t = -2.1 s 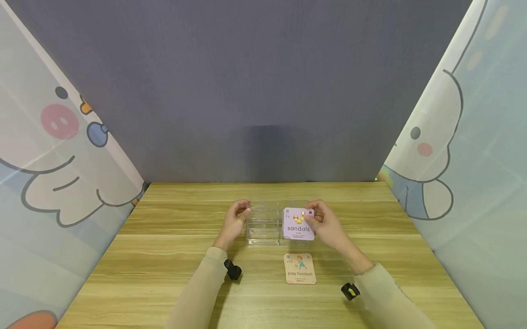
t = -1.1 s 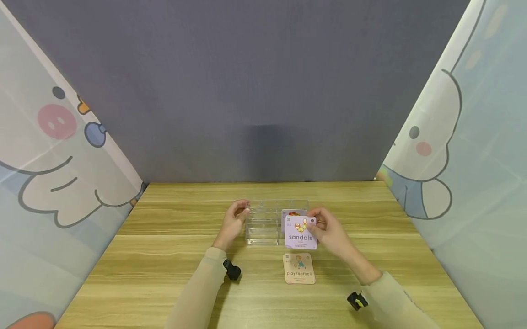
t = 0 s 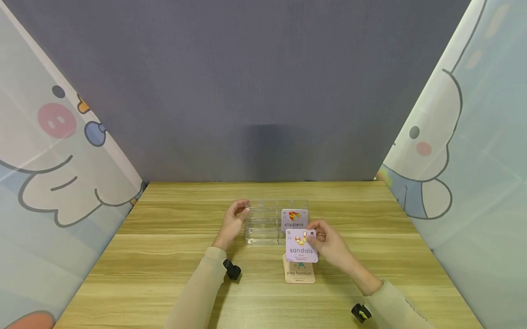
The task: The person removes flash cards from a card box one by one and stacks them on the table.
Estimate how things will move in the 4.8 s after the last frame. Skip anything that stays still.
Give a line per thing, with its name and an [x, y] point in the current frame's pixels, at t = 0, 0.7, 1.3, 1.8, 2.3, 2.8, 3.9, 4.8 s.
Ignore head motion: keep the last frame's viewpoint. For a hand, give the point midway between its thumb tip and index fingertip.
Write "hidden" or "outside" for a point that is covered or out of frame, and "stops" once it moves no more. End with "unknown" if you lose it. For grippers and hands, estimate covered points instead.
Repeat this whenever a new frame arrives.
purple sandals flash card: [301, 246] [300, 253] [300, 258] [299, 262] [299, 265] stops
right hand: [309, 239] [307, 248] [306, 252] [305, 256] [304, 259] [305, 260] [304, 264] [302, 257]

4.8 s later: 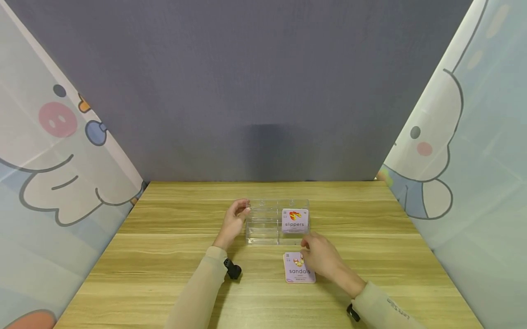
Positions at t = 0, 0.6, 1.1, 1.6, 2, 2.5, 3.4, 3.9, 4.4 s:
right hand: [303, 256] [304, 248] [305, 238] [302, 230] [301, 225] [301, 219] stops

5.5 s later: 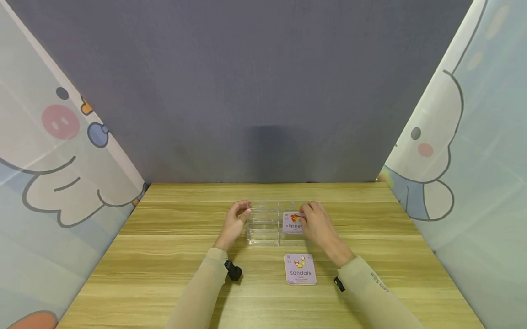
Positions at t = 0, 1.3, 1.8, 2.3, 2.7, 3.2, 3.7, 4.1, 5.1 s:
purple slippers flash card: [295, 223] [298, 216] [299, 214] [300, 216] [299, 219] [299, 222] [299, 228] [300, 231] [300, 241]
right hand: [302, 219] [305, 214] [306, 212] [305, 212] [305, 212] [305, 215] [305, 220] [305, 224] [306, 235]

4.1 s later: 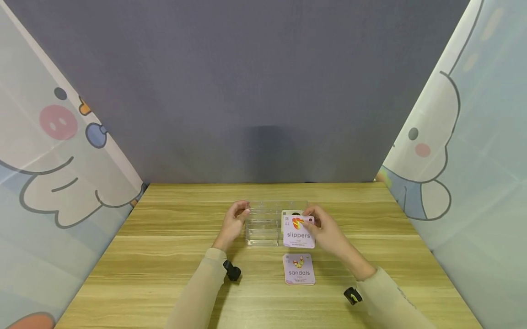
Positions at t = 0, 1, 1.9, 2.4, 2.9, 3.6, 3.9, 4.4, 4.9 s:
purple slippers flash card: [299, 231] [299, 241] [301, 251] [300, 257] [299, 262] [299, 267] stops
right hand: [304, 224] [305, 235] [305, 245] [303, 250] [302, 256] [302, 260] stops

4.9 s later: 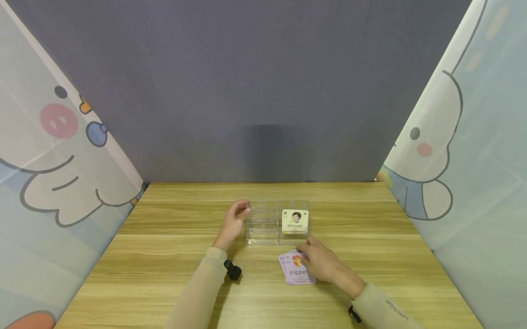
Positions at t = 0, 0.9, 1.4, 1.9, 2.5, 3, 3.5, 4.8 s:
right hand: [299, 260] [303, 264] [304, 264] [304, 255] [304, 239] [303, 229] [304, 220] [300, 218]

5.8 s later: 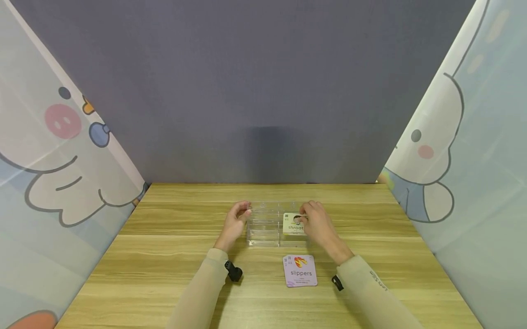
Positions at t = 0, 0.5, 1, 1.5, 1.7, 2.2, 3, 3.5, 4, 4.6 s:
yellow throat flash card: [296, 224] [297, 220] [298, 220] [299, 216] [298, 215] [299, 216] [300, 219] [302, 224] [303, 230] [301, 237]
right hand: [301, 221] [302, 217] [302, 215] [303, 212] [303, 211] [304, 210] [306, 211] [307, 215] [308, 222] [307, 228]

